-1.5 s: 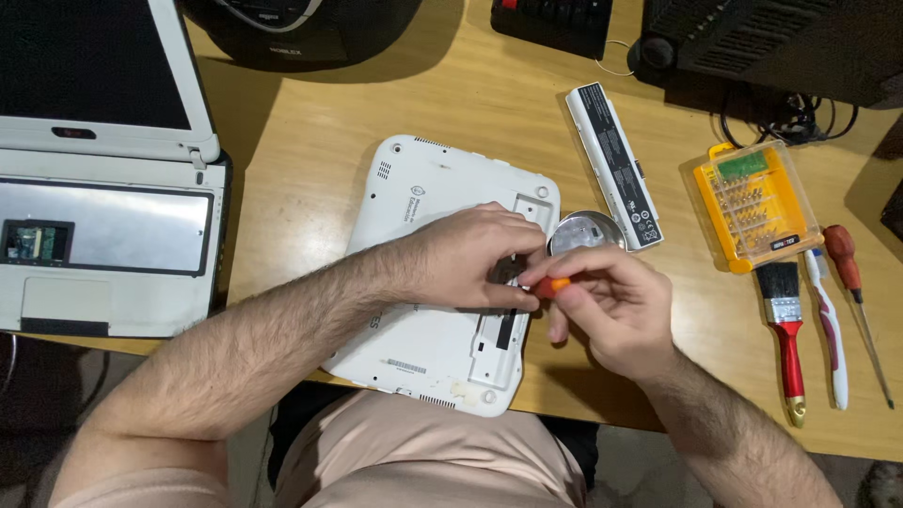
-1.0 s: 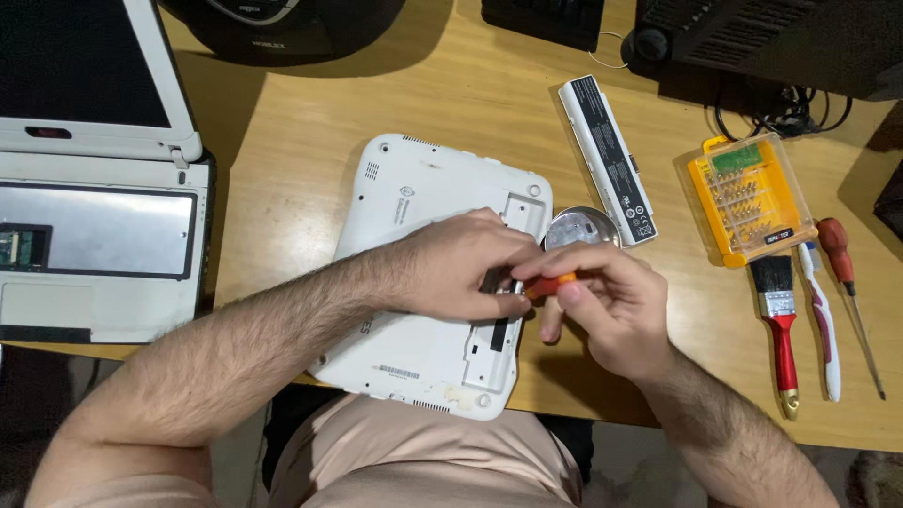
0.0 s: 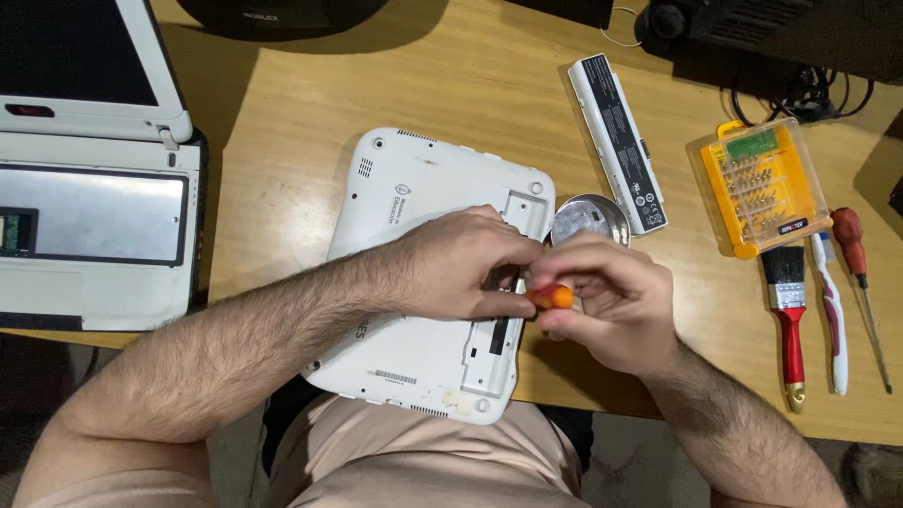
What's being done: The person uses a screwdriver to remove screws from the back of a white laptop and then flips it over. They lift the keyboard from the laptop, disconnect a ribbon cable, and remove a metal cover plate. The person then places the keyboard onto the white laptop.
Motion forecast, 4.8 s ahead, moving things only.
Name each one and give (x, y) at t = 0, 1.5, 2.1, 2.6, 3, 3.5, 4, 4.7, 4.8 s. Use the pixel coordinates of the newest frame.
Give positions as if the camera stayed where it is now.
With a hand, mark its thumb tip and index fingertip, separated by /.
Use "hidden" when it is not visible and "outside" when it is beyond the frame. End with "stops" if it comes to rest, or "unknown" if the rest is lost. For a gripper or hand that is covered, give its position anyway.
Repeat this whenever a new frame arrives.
red and orange screwdriver: (549, 296) (615, 262) (586, 276) (634, 238) (619, 249) (585, 236) (565, 228) stops
left hand: (536, 308)/(527, 290) (527, 279)/(521, 274) (533, 277)/(505, 267) (522, 285)/(505, 263) (518, 289)/(501, 246) (516, 292)/(499, 238) stops
right hand: (535, 304)/(536, 262) (561, 258)/(581, 249) (539, 280)/(537, 281) (597, 241)/(591, 229) (618, 248)/(598, 238) (542, 239)/(571, 229) (526, 232)/(550, 224) (535, 236)/(581, 201) (539, 234)/(582, 202)

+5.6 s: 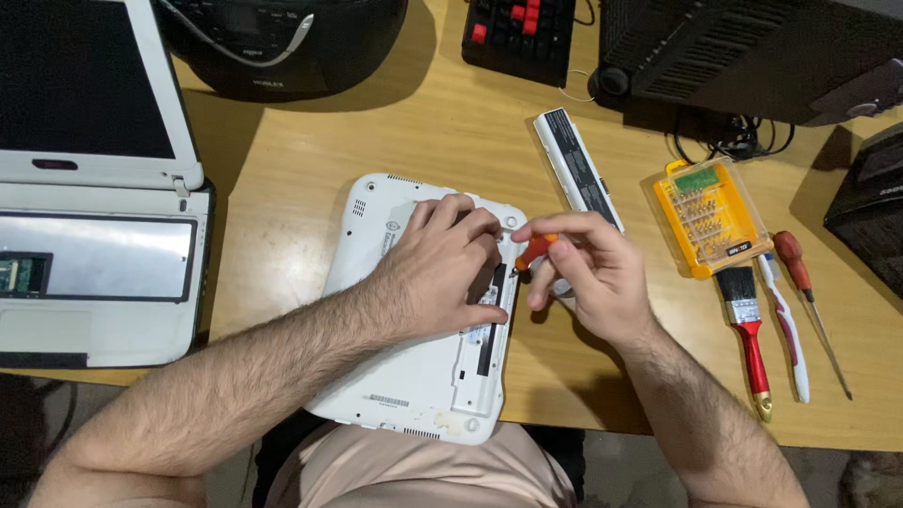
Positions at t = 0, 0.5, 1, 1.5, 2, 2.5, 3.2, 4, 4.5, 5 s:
red and orange screwdriver: (535, 250) (533, 267) (534, 259) (536, 253) (537, 270) (542, 258) (536, 252) (592, 224) (568, 264) (585, 262)
left hand: (503, 318)/(480, 268) (498, 301)/(490, 271) (520, 276)/(517, 273) (520, 278)/(513, 266) (524, 284)/(511, 268) (527, 280)/(526, 250) (517, 275)/(529, 230) (517, 277)/(508, 271) (530, 270)/(519, 268) (534, 279)/(507, 269)
right hand: (558, 243)/(535, 226) (538, 266)/(533, 256) (544, 258)/(538, 244) (556, 243)/(526, 236) (557, 269)/(534, 228) (537, 267)/(543, 235) (526, 263)/(528, 223) (616, 219)/(598, 189) (524, 267)/(526, 259) (548, 273)/(551, 276)

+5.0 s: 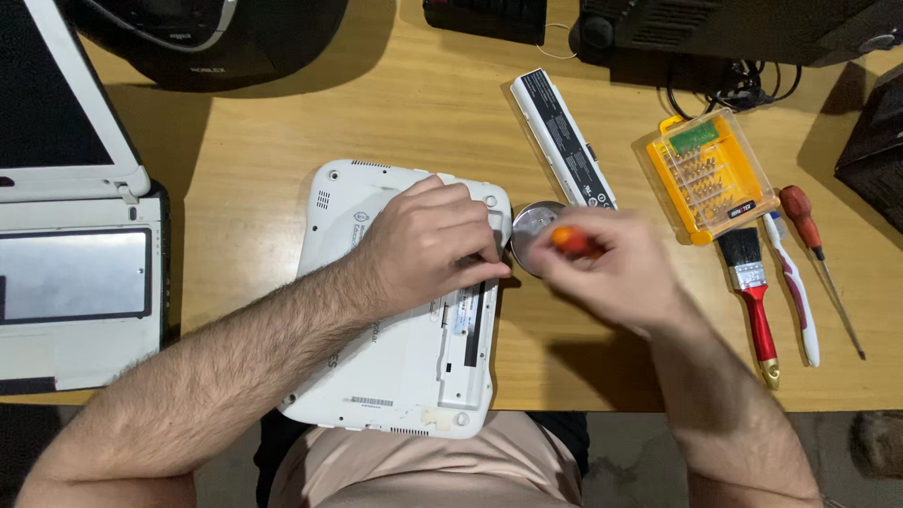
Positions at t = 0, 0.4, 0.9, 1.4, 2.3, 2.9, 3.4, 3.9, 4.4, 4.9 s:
red and orange screwdriver: (571, 241) (580, 231) (532, 317) (510, 328) (494, 320) (480, 322) (493, 328) (499, 334) (501, 322) (505, 324)
white laptop with ANSES logo: (398, 299) (398, 299) (397, 296) (389, 281) stops
left hand: (516, 264)/(487, 256) (497, 268)/(476, 265) (468, 384)/(465, 289) (466, 362)/(437, 287) (469, 343)/(454, 310) (464, 340)/(456, 316) (459, 322)/(515, 271) (490, 348)/(518, 287) (498, 337)/(490, 316) (496, 339)/(485, 330)
right hand: (532, 256)/(535, 259) (557, 243)/(567, 233) (512, 328)/(500, 314) (480, 353)/(485, 324) (462, 346)/(466, 312) (487, 332)/(480, 310) (506, 333)/(497, 322) (496, 347)/(489, 338) (509, 329)/(499, 303) (508, 333)/(502, 316)

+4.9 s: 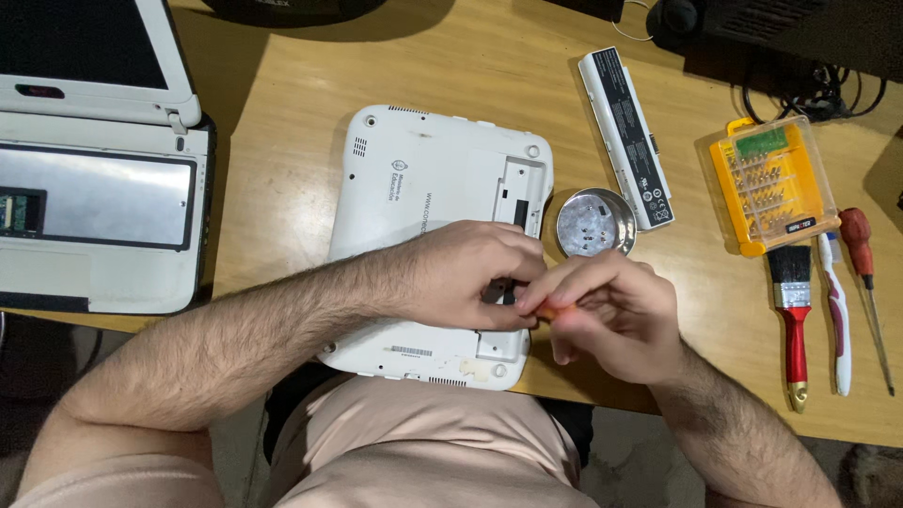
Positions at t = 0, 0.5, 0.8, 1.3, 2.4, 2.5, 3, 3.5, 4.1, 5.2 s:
red and orange screwdriver: (552, 308) (550, 309) (545, 309) (576, 266) (584, 307) (579, 305) (636, 236) (636, 237) (626, 246) (600, 245)
left hand: (533, 322)/(524, 311) (534, 325)/(517, 308) (533, 321)/(513, 295) (490, 275)/(517, 274) (534, 268)/(529, 271) (535, 262)/(531, 266) (518, 236)/(512, 234) (500, 237)/(494, 198) (483, 209)/(495, 193) (484, 267)/(497, 162)
right hand: (553, 318)/(550, 299) (543, 319)/(533, 298) (516, 334)/(512, 298) (604, 254)/(568, 227) (533, 263)/(534, 265) (537, 255)/(539, 265) (604, 244)/(607, 227) (606, 236)/(592, 235) (602, 241)/(598, 231) (581, 245)/(590, 221)

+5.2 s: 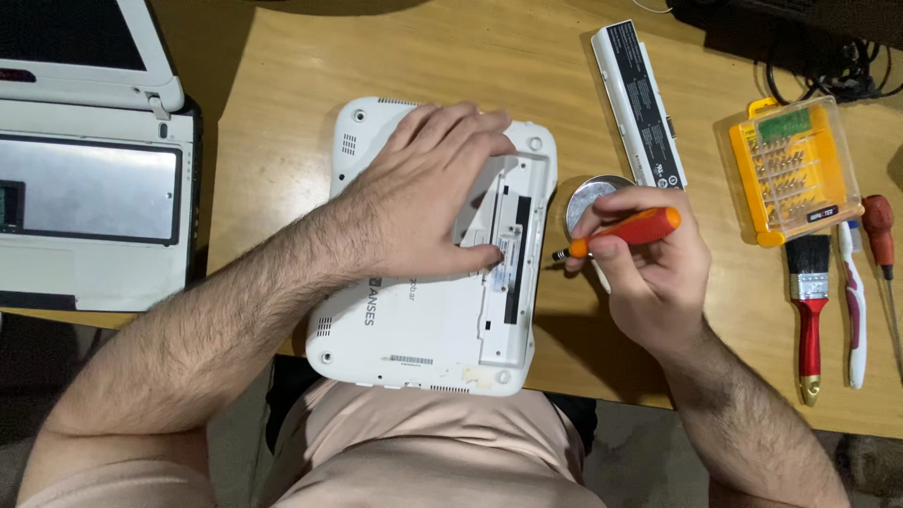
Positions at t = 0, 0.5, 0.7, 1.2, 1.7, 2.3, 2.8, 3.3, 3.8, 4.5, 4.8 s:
red and orange screwdriver: (618, 236) (589, 182) (584, 193) (573, 222) (555, 243) (571, 227) (559, 234) (564, 238) (555, 230) (565, 225) (565, 226)
white laptop with ANSES logo: (432, 247) (425, 277) (422, 289) (418, 316) stops
left hand: (493, 258)/(507, 146) (511, 255)/(512, 184) (515, 260)/(509, 194) (512, 266)/(516, 210) (516, 268)/(521, 221) (531, 245)/(542, 232) (546, 261)/(555, 232) (534, 252)/(547, 221) (540, 255)/(544, 233) (539, 249)/(543, 233) (545, 252)/(545, 237)
right hand: (598, 236)/(607, 209) (553, 194)/(629, 138) (548, 205)/(613, 166) (540, 229)/(593, 196) (540, 249)/(554, 227) (599, 225)/(583, 202) (575, 232)/(554, 206) (567, 254)/(569, 223) (577, 229)/(553, 213) (584, 226)/(567, 175) (584, 226)/(556, 192)

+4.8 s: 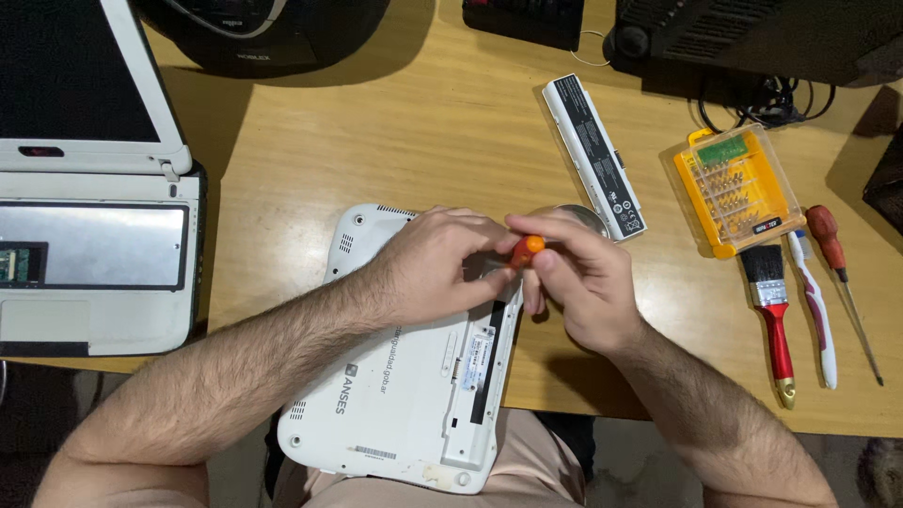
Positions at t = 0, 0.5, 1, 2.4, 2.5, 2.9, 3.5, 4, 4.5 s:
red and orange screwdriver: (525, 251) (529, 254) (537, 248) (533, 247) (531, 247) (533, 255) (520, 257) (523, 259) (557, 229)
left hand: (513, 276)/(512, 263) (508, 289)/(499, 257) (494, 289)/(501, 253) (493, 261)/(512, 248) (496, 256)/(518, 249) (509, 263)/(519, 257) (519, 281)/(519, 257) (510, 283)/(504, 261) (491, 281)/(507, 255)
right hand: (540, 250)/(514, 222) (515, 267)/(509, 221) (535, 249)/(520, 222) (550, 247)/(534, 195) (557, 247)/(540, 212) (561, 246)/(529, 238) (540, 254)/(521, 236) (516, 270)/(507, 232) (582, 218)/(560, 190)

